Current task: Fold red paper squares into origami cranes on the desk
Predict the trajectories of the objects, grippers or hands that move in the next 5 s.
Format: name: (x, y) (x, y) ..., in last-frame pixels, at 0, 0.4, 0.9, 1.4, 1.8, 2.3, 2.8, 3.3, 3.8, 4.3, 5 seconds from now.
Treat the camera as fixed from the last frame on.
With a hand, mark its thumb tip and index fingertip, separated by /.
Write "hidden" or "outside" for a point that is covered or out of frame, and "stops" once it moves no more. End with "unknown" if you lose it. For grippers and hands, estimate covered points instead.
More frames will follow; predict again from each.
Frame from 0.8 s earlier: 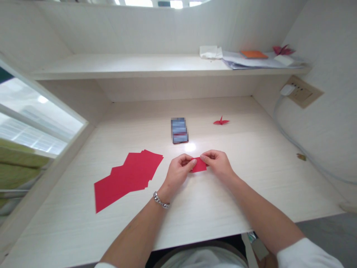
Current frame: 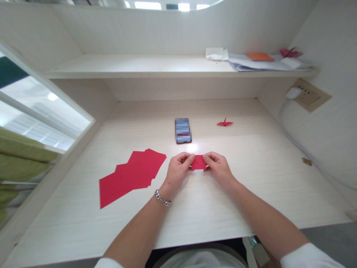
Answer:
folded red origami paper: (199, 162) (199, 164) (199, 169) stops
left hand: (195, 157)/(195, 160) (197, 161)/(196, 159) (197, 165)/(197, 162) (194, 164)/(196, 160) (195, 164)/(195, 161) (193, 164)/(194, 162) (196, 166)/(197, 164) (195, 163)/(197, 159) stops
right hand: (203, 157)/(201, 161) (200, 162)/(200, 163) (201, 167)/(199, 160) (201, 166)/(199, 160) (201, 166)/(199, 161) (200, 170)/(198, 163) (199, 168)/(197, 165) stops

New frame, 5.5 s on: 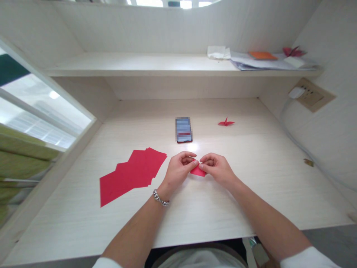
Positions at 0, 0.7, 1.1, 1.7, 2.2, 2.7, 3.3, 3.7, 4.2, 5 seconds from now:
folded red origami paper: (197, 170) (197, 168) (195, 164) (195, 167) (197, 168) (198, 172) (194, 169) (192, 169) (195, 157) (197, 163)
left hand: (199, 163)/(196, 156) (199, 162)/(195, 156) (195, 158)/(190, 152) (198, 161)/(193, 154) (192, 155)/(194, 152) (199, 164)/(195, 159) (195, 160)/(186, 154) (193, 161)/(186, 154) (197, 157)/(196, 157) (202, 165)/(199, 165)
right hand: (199, 167)/(201, 163) (199, 166)/(200, 162) (204, 159)/(203, 156) (200, 164)/(201, 168) (200, 165)/(202, 169) (199, 167)/(201, 171) (199, 166)/(200, 170) (198, 167)/(200, 171) (201, 159)/(202, 163) (200, 162)/(203, 162)

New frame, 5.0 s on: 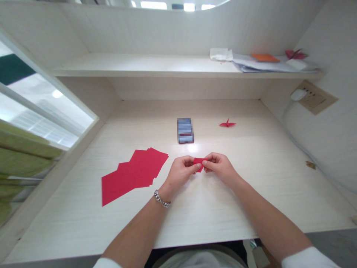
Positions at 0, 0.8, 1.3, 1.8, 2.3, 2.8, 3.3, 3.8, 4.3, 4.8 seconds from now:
folded red origami paper: (199, 164) (200, 165) (200, 166) (201, 167) (201, 167) (201, 166) (200, 171) stops
left hand: (203, 165)/(201, 166) (201, 164)/(200, 162) (201, 165)/(201, 165) (202, 167)/(202, 170) (203, 167)/(201, 170) (202, 167)/(202, 169) (203, 169)/(204, 169) (198, 163)/(202, 159) (202, 165)/(202, 161) (202, 162)/(201, 158)

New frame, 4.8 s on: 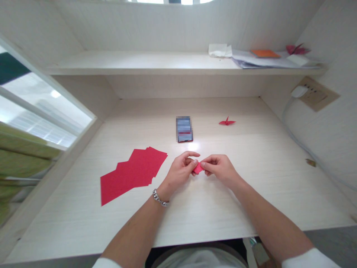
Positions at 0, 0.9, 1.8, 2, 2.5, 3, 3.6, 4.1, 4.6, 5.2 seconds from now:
folded red origami paper: (198, 168) (198, 167) (198, 166) (198, 166) (198, 165) (197, 165) (194, 167) (193, 163) (199, 175) (208, 170)
left hand: (201, 161)/(200, 157) (201, 164)/(199, 158) (201, 165)/(198, 158) (203, 164)/(199, 159) (201, 163)/(197, 159) (201, 163)/(196, 158) (201, 167)/(200, 163) (195, 160)/(191, 156) (200, 171)/(202, 174) (196, 170)/(200, 167)
right hand: (202, 165)/(201, 165) (201, 165)/(200, 165) (202, 165)/(202, 162) (202, 164)/(203, 161) (203, 162)/(204, 160) (203, 163)/(204, 167) (203, 168)/(202, 170) (209, 161)/(208, 162) (206, 170)/(206, 172) (215, 163)/(216, 166)

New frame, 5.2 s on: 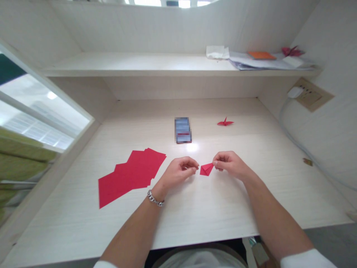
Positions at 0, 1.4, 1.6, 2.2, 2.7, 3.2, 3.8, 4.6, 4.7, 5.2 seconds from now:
folded red origami paper: (206, 170) (198, 153) (201, 156) (198, 161) (198, 161) (199, 162) (200, 165) stops
left hand: (195, 170)/(199, 167) (199, 158)/(196, 158) (200, 160)/(197, 161) (199, 159)/(200, 160) (196, 156)/(199, 159) (198, 159)/(197, 156) (199, 160)/(199, 158) (200, 162)/(199, 159) stops
right hand: (214, 163)/(214, 166) (204, 157)/(201, 151) (207, 154)/(203, 153) (200, 158)/(200, 161) (202, 157)/(201, 162) (203, 158)/(202, 162) stops

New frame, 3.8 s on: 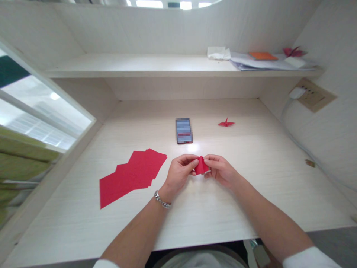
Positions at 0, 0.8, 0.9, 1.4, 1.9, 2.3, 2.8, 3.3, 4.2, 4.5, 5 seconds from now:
folded red origami paper: (201, 166) (202, 167) (202, 168) (202, 168) (201, 169) (201, 169) (201, 169) (201, 168) (200, 160) (200, 160) (197, 158)
left hand: (200, 161)/(200, 159) (201, 164)/(200, 160) (201, 164)/(200, 159) (201, 164)/(201, 160) (200, 165)/(201, 162) (200, 165)/(199, 163) (199, 165)/(199, 164) (199, 165)/(199, 166) (201, 166)/(201, 160) (199, 164)/(201, 161) (195, 162)/(196, 159)

